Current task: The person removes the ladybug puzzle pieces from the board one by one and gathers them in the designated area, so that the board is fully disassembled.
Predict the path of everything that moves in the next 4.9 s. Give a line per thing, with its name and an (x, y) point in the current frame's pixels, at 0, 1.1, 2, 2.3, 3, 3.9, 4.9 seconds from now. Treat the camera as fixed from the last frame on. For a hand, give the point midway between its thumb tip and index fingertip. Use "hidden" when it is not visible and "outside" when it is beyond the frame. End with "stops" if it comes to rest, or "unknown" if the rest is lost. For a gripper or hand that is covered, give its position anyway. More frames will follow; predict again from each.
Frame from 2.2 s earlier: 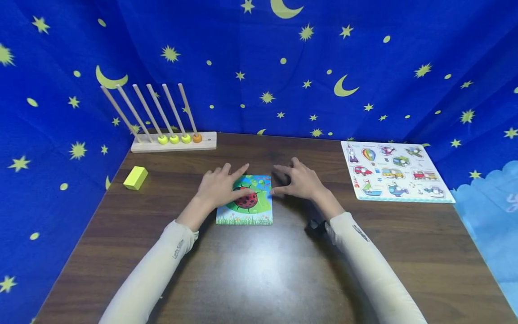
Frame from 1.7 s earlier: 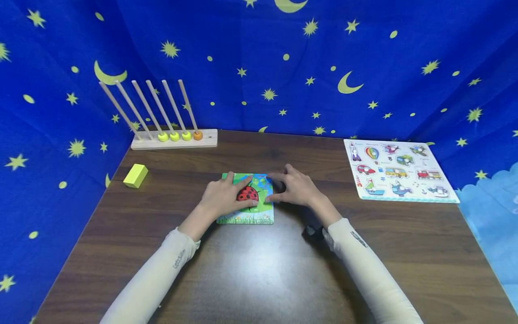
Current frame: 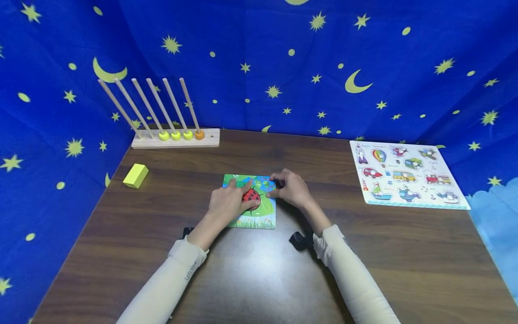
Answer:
blue and green corner puzzle piece: (266, 184) (266, 185) (265, 185) (265, 185) (266, 185) (267, 184) (296, 181)
right hand: (265, 190) (263, 189) (263, 193) (263, 189) (264, 190) (265, 189) (296, 184)

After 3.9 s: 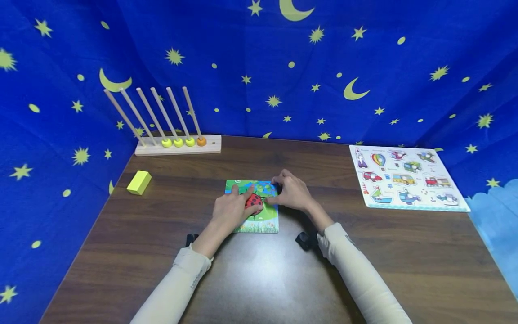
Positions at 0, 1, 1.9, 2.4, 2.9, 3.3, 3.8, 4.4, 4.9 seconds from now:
blue and green corner puzzle piece: (269, 188) (297, 185) (340, 191) (350, 194) stops
left hand: (256, 196) (257, 196) (257, 196) (257, 196) (257, 196) (257, 196) (256, 195) (236, 197) (235, 199)
right hand: (266, 193) (298, 188) (341, 195) (350, 198) (352, 198) (350, 196) (332, 196) (306, 202) (276, 201)

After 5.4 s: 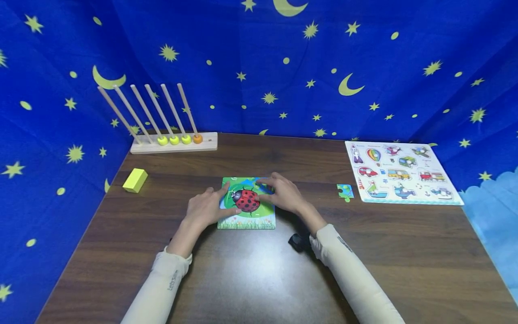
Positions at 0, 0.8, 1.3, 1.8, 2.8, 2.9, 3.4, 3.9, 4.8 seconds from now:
blue, green and red edge puzzle piece: (248, 186) (247, 185) (247, 185) (247, 186) (246, 186) (246, 186) (246, 185) (245, 186) (257, 182)

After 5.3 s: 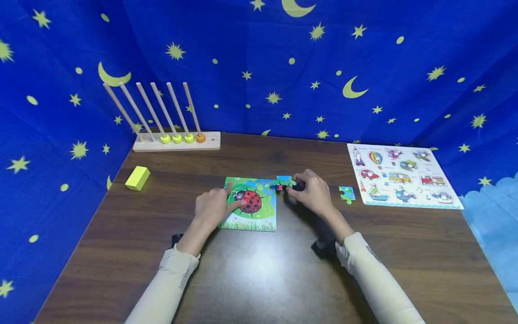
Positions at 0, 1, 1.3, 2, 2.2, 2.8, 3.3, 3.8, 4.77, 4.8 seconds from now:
blue, green and red edge puzzle piece: (283, 183) (312, 187) (317, 189) stops
right hand: (288, 186) (317, 190) (322, 192) (324, 194) (324, 194) (306, 189) (280, 192) (249, 192) (237, 190) (237, 190)

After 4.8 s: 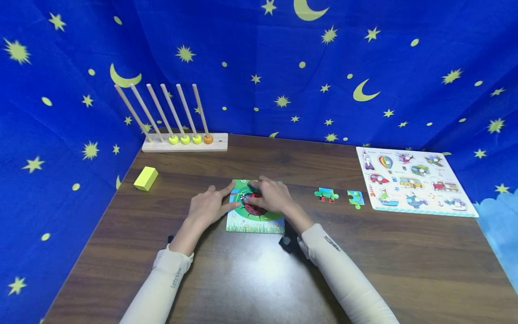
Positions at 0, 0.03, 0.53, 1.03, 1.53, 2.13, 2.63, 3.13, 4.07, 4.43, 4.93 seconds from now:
green corner puzzle piece: (242, 187) (242, 187) (242, 188) (242, 187) (241, 187) (243, 187) (267, 187) (289, 187) (298, 191) stops
right hand: (244, 192) (244, 192) (243, 193) (242, 189) (240, 192) (244, 193) (264, 192) (287, 190) (297, 194) (296, 192) (281, 200)

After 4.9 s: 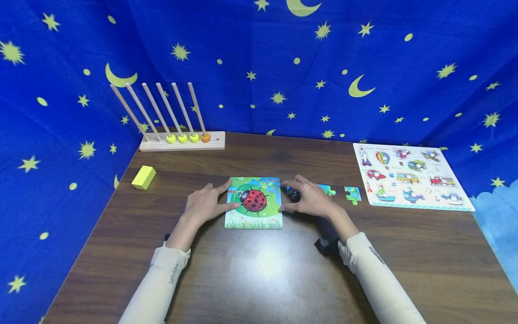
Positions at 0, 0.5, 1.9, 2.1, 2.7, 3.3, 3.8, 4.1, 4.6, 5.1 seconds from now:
left hand: (233, 193) (245, 194) (259, 207) stops
right hand: (278, 197) (270, 204) (271, 205) (271, 205) (271, 204) (271, 202) (270, 202) (272, 202) (271, 203) (262, 202)

